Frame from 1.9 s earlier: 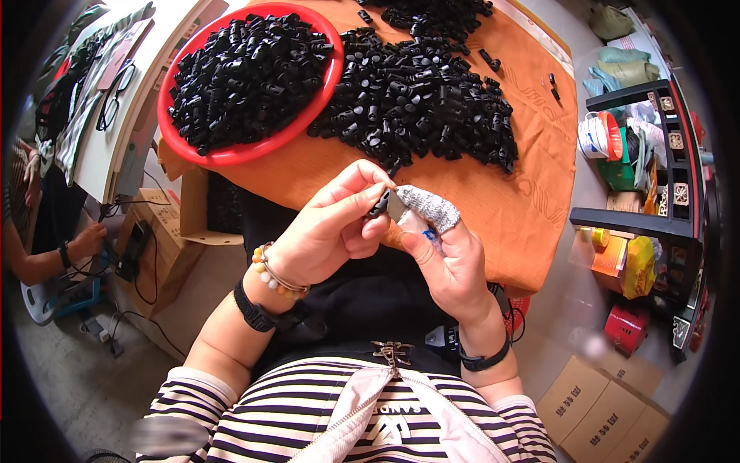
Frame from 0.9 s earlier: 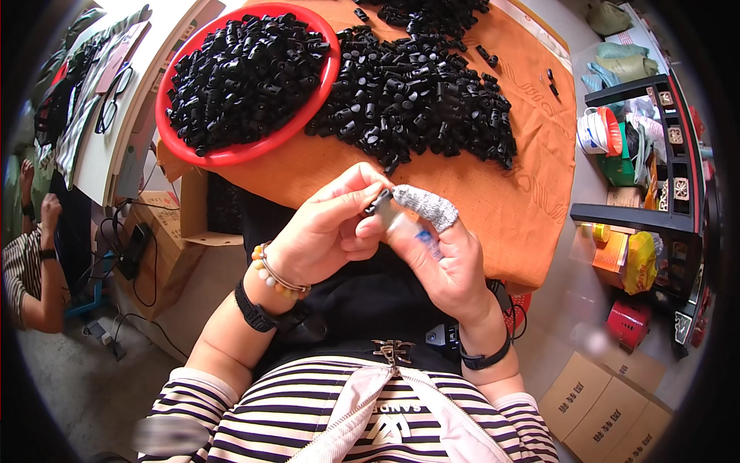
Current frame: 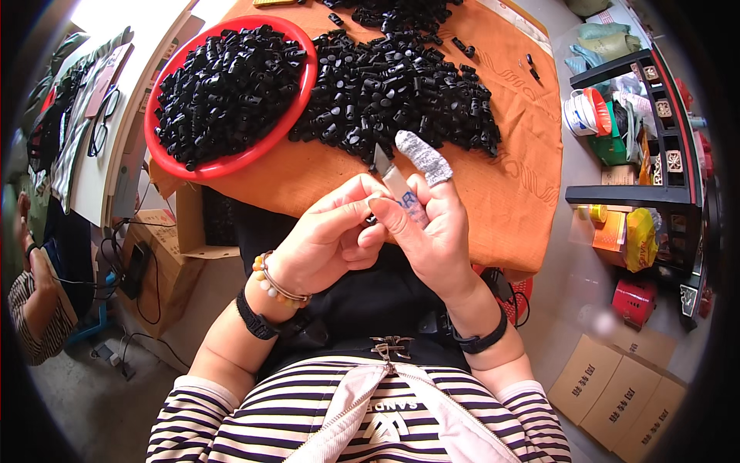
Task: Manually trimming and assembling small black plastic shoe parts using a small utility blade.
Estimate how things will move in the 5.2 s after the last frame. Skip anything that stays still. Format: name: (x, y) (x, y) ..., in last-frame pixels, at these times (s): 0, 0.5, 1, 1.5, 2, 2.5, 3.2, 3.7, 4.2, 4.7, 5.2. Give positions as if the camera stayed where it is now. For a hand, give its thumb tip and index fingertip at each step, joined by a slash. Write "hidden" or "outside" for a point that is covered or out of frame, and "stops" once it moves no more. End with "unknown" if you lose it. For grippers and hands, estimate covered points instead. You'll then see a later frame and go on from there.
small utility blade with wrapped handle: (400, 189) (427, 191) (427, 192) (449, 150) (444, 146) (413, 190) (382, 218) (382, 222) (390, 213) (383, 223) (381, 227)
small black plastic part: (373, 216) (295, 148) hidden hidden hidden hidden hidden hidden hidden hidden hidden
small black plastic part: hidden hidden hidden hidden (429, 143) (376, 184) (354, 183) (354, 188) (349, 197) (358, 190) (356, 192)
left hand: (367, 194)/(378, 202) (282, 146)/(295, 134) (180, 120)/(194, 88) (362, 183)/(375, 172) (372, 182)/(380, 172) (362, 178)/(384, 171) (341, 163)/(359, 170) (342, 167)/(357, 176) (342, 169)/(358, 179) stops
right hand: (383, 200)/(399, 149) (417, 190)/(420, 156) (420, 191)/(417, 163) (416, 159)/(450, 122) (428, 154)/(450, 116) (398, 194)/(404, 150) (372, 223)/(377, 172) (374, 231)/(374, 183) (380, 226)/(381, 182) (373, 232)/(379, 183) (373, 238)/(377, 190)

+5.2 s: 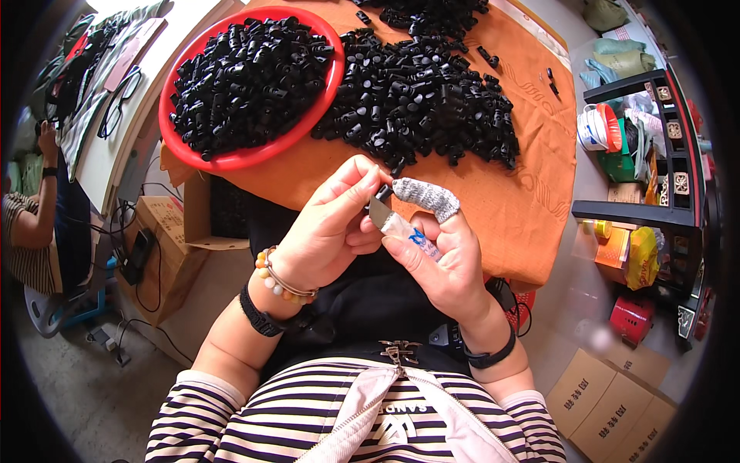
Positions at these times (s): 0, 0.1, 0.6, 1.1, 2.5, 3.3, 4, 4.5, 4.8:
small utility blade with wrapped handle: (402, 230) (403, 231) (413, 223) (404, 230) (426, 196) (411, 218) (410, 220) (402, 231) (410, 225)
small black plastic part: (380, 194) (381, 195) (374, 202) (381, 194) (392, 210) (377, 204) (375, 206) (382, 195) (376, 205)
left hand: (372, 174)/(384, 182) (370, 174)/(384, 184) (370, 175)/(385, 185) (370, 174)/(384, 183) (386, 185)/(400, 195) (376, 181)/(386, 185) (368, 175)/(380, 183) stops
right hand: (394, 241)/(400, 194) (396, 240)/(400, 192) (401, 233)/(405, 188) (397, 242)/(398, 193) (411, 205)/(441, 147) (410, 226)/(415, 174) (396, 229)/(402, 187) (392, 238)/(400, 188) (400, 233)/(405, 188)

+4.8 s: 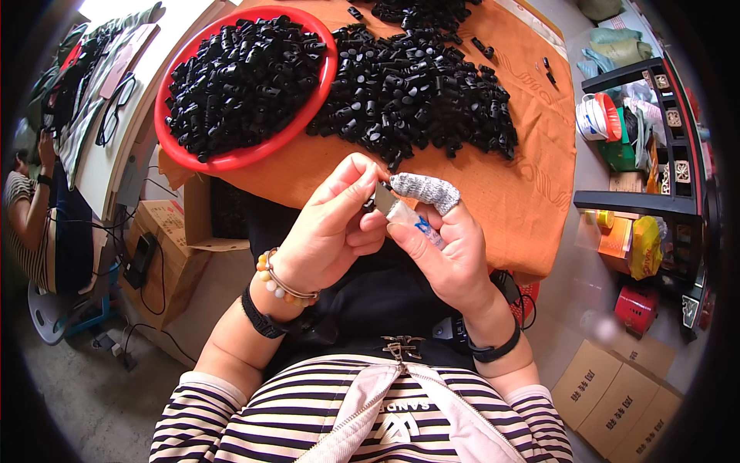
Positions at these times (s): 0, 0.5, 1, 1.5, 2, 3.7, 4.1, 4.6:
small utility blade with wrapped handle: (408, 218) (403, 226) (411, 187) (434, 190) (437, 192) (467, 165) (445, 197) (436, 198)
small black plastic part: (373, 199) (380, 190) (385, 204) (188, 111) hidden hidden hidden hidden
left hand: (367, 170)/(380, 178) (368, 170)/(380, 181) (377, 176)/(388, 185) (173, 120)/(187, 101) (252, 127)/(275, 115) (392, 187)/(397, 188) (398, 186)/(418, 173) (394, 184)/(407, 178)
right hand: (398, 227)/(402, 181) (394, 236)/(399, 186) (396, 208)/(410, 151) (425, 198)/(434, 158) (419, 201)/(433, 157) (444, 165)/(466, 132) (422, 202)/(431, 149) (406, 211)/(432, 152)

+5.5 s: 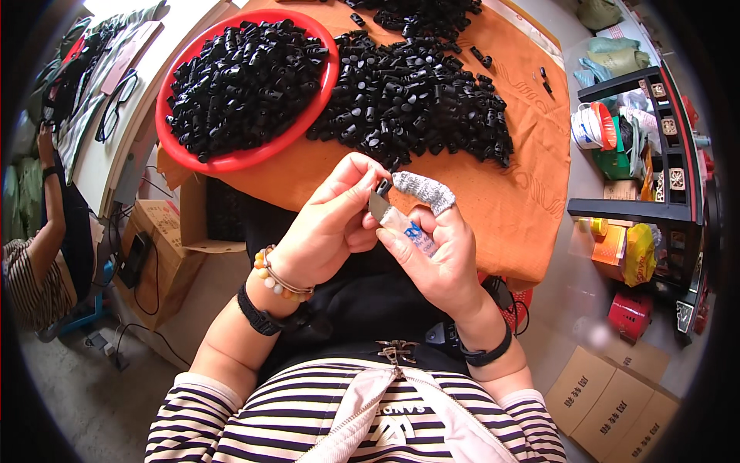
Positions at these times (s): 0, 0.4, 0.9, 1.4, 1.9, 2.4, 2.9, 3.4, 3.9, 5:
small utility blade with wrapped handle: (402, 225) (402, 225) (408, 217) (400, 230) (409, 222) (403, 231) (403, 229) (419, 205) (409, 190) (447, 197)
small black plastic part: (382, 189) (383, 189) (374, 197) (379, 194) (373, 207) (378, 198) (379, 195) (379, 200) (379, 207) (165, 118)
left hand: (370, 170)/(382, 178) (370, 172)/(384, 178) (367, 176)/(380, 180) (367, 176)/(382, 185) (369, 181)/(384, 190) (366, 177)/(382, 185) (368, 176)/(381, 185) (369, 178)/(383, 184) (374, 180)/(388, 192) (138, 118)/(140, 103)
right hand: (391, 229)/(403, 182) (391, 228)/(404, 185) (395, 226)/(403, 185) (389, 237)/(399, 187) (395, 234)/(405, 189) (392, 239)/(401, 191) (391, 239)/(398, 192) (411, 220)/(421, 170) (394, 196)/(415, 143) (449, 186)/(437, 160)

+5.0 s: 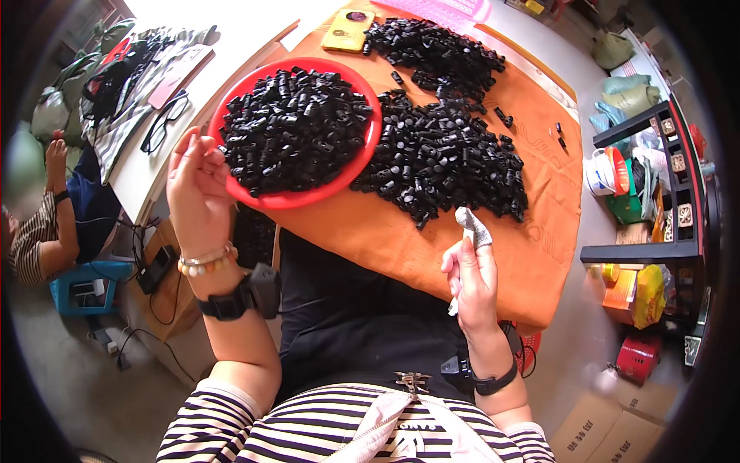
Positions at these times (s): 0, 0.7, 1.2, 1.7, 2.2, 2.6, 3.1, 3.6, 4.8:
small utility blade with wrapped handle: (466, 249) (357, 219) (359, 200) (335, 226) (390, 219) (464, 229) (441, 224) (440, 255) (442, 247)
red basin of black parts: (295, 133) (291, 138) (271, 155) (273, 152) (296, 142) (305, 142) stops
left hand: (194, 146)/(196, 131) (189, 141)/(197, 129) (175, 210)/(187, 192) (194, 221)/(207, 206) (249, 220)/(259, 208) (282, 217)/(293, 209) (305, 225)/(324, 220) (410, 249)/(415, 249) (411, 258)/(409, 259)
right hand: (469, 240)/(459, 216) (344, 208)/(336, 209) (342, 193)/(335, 185) (324, 229)/(310, 210) (384, 214)/(369, 198) (437, 235)/(472, 193) (426, 230)/(454, 189) (419, 265)/(449, 210) (426, 253)/(429, 215)

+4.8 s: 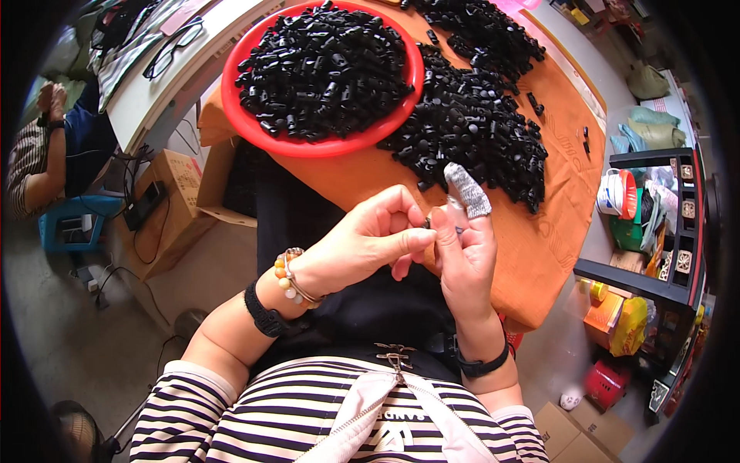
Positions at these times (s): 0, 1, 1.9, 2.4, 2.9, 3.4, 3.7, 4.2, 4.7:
small utility blade with wrapped handle: (458, 216) (419, 236) (418, 233) (419, 236) (418, 237) (421, 235) (447, 224) (435, 214) (467, 214)
small black plastic part: (429, 223) (401, 202) (401, 198) (401, 200) (400, 201) (396, 208) (399, 207) (406, 224) (308, 127)
left hand: (423, 221)/(418, 223) (387, 192)/(399, 193) (388, 195)/(397, 188) (387, 190)/(399, 185) (388, 185)/(398, 193) (388, 188)/(398, 196) (389, 195)/(400, 192) (400, 204)/(408, 211) (290, 133)/(309, 114)
right hand: (440, 219)/(449, 180) (409, 242)/(419, 208) (410, 245)/(412, 209) (409, 244)/(414, 205) (408, 246)/(414, 207) (413, 246)/(416, 210) (431, 237)/(432, 193) (410, 219)/(415, 182) (447, 208)/(456, 182)

